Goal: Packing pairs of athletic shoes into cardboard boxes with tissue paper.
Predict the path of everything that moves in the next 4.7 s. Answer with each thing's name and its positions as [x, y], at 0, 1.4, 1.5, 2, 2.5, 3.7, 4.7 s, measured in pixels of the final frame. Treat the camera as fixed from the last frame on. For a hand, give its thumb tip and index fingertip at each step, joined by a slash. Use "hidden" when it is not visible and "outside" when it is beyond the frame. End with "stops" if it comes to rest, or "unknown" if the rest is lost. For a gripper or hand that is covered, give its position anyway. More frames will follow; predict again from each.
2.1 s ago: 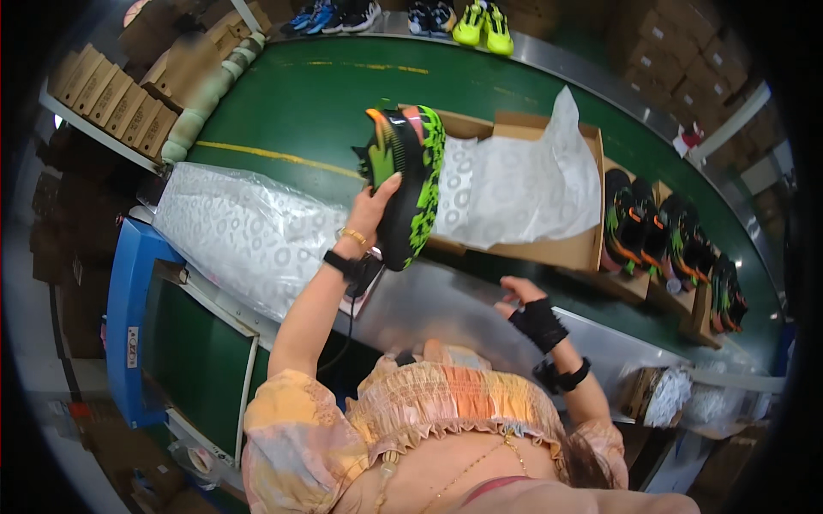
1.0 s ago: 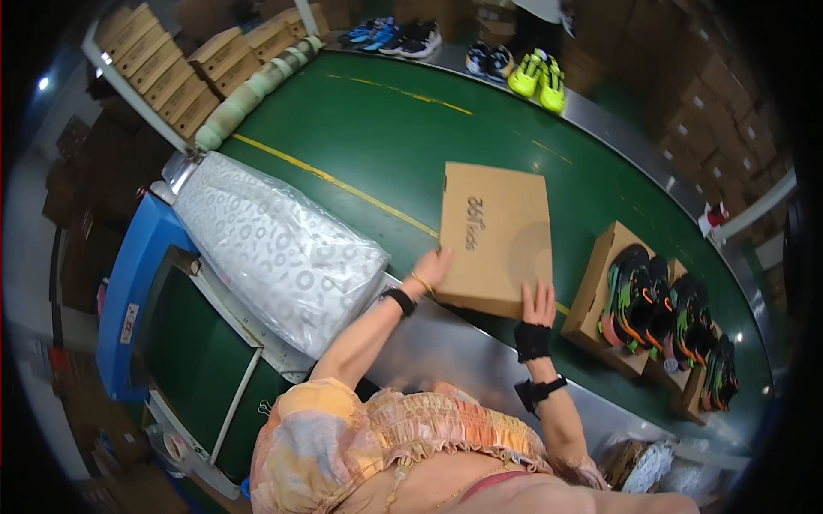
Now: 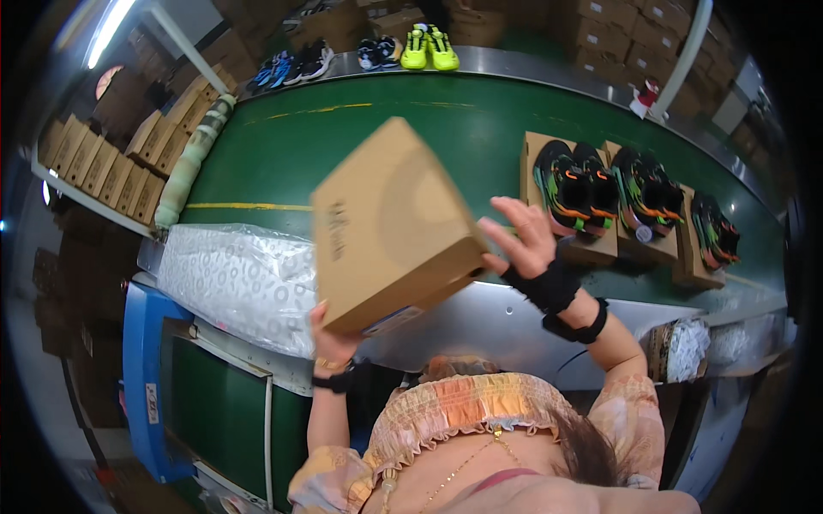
cardboard shoebox: [392, 231] [177, 399] [177, 399] hidden hidden hidden hidden
cardboard shoebox: [559, 212] [559, 212] [559, 212] [608, 220] [588, 215] [546, 208] [550, 211]
black and green sneaker: [595, 189] [515, 302] [523, 311] [516, 310] stops
black and green sneaker: [561, 186] [490, 339] [495, 345] [508, 348] stops
left hand: [318, 303]/[347, 285] [489, 231]/[466, 221] [506, 230]/[480, 216] [582, 253]/[559, 223] [554, 230]/[549, 201] [422, 251]/[413, 241] [305, 299]/[276, 285]
right hand: [505, 240]/[496, 219] [531, 352]/[537, 348] [535, 361]/[539, 355] [599, 288]/[604, 265] [590, 282]/[615, 253] [667, 352]/[671, 347] [508, 266]/[506, 243]

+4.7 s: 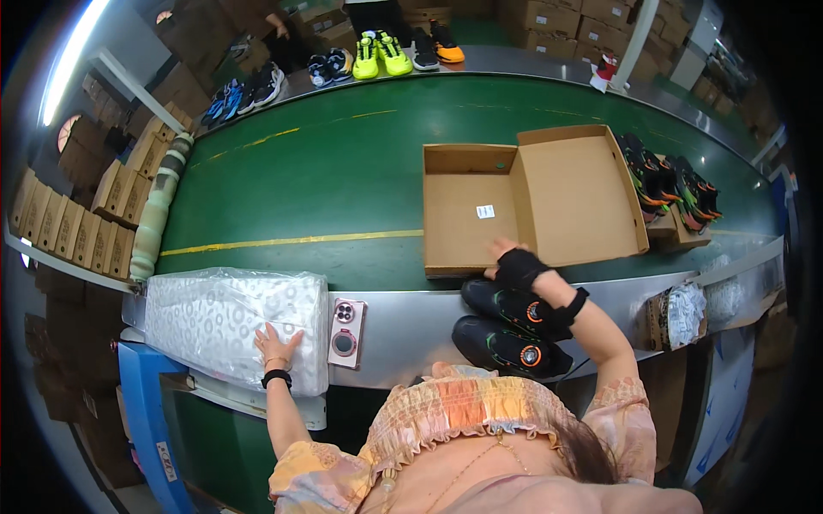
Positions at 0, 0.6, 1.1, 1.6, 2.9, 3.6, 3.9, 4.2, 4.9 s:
cardboard shoebox: [527, 206] [513, 203] [450, 201] stops
black and green sneaker: [514, 307] [514, 307] [514, 307] [514, 307] [514, 307] [480, 226] [430, 216] hidden hidden
white patterned tissue sheet: [238, 321] [228, 312] [376, 244] [517, 169] [516, 191] [503, 181] [487, 178] [444, 196] [427, 203]
left hand: [295, 334]/[264, 325] [200, 323]/[205, 322] [454, 211]/[448, 195] [441, 243]/[415, 229] [393, 254]/[395, 251] [370, 250]/[369, 249] [403, 225]/[395, 219] [426, 233]/[413, 217] [430, 273]/[425, 263]
right hand: [494, 268]/[488, 244] [471, 283]/[457, 269] [478, 244]/[475, 230] [654, 198]/[662, 197] [545, 355]/[546, 350] [516, 262]/[509, 261] [443, 227]/[451, 234] [473, 253]/[471, 232] [618, 208]/[613, 186]

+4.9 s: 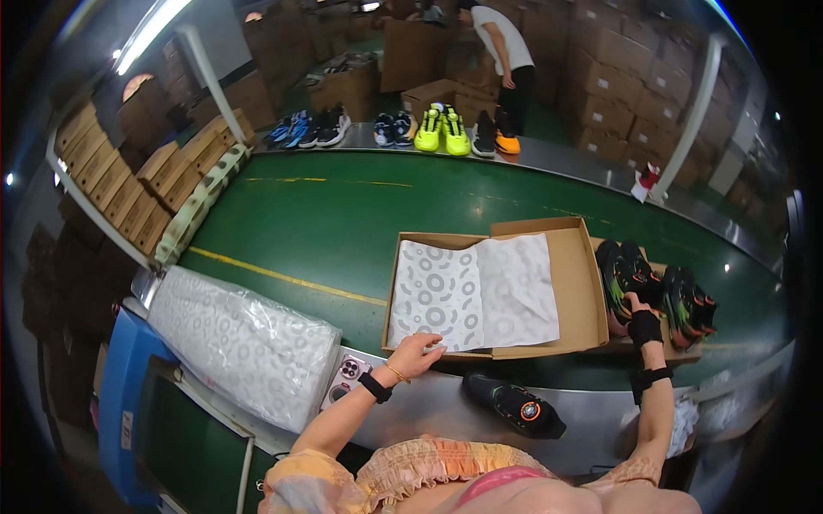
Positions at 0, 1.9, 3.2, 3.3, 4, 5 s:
cardboard shoebox: [495, 290] [495, 290] [495, 290] [495, 290] [495, 290] [463, 304]
black and green sneaker: [514, 405] [519, 403] [460, 301] [463, 302] [466, 300] hidden
white patterned tissue sheet: [476, 293] [476, 293] [476, 293] [476, 293] [495, 273] hidden
left hand: [448, 349]/[445, 338] [491, 424]/[501, 388] [464, 296]/[456, 297] [468, 296]/[463, 297] [474, 300]/[461, 315] [416, 340]/[413, 338]
right hand: [635, 319]/[635, 298] [605, 310]/[606, 295] [510, 336]/[536, 309] [501, 329]/[534, 298] [513, 304]/[524, 287] [518, 379]/[508, 357]

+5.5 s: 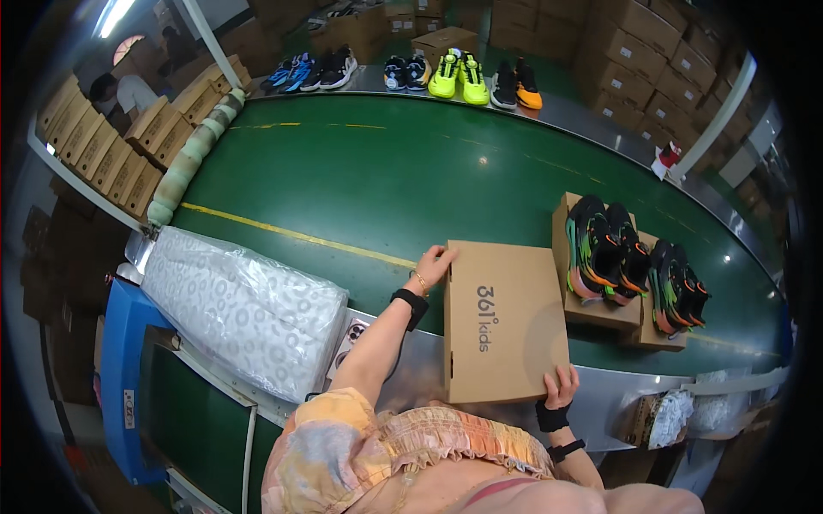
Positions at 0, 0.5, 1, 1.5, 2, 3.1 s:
cardboard shoebox: [504, 321] [514, 319] [355, 371] outside outside hidden
pair of black and green sneakers: [606, 251] [606, 251] [606, 251] [607, 248] [546, 336] [508, 391]
cardboard shoebox: [595, 280] [595, 280] [595, 280] [595, 280] [595, 280] [536, 245]
left hand: [454, 251]/[448, 249] [459, 299]/[465, 297] [270, 357]/[284, 338] [254, 446]/[271, 436] [395, 342]/[391, 326] [510, 317]/[498, 276]
right hand: [550, 382]/[546, 377] [554, 375]/[550, 369] [607, 306]/[611, 295] [593, 287]/[602, 260] [568, 385]/[574, 379] [561, 288]/[586, 250]

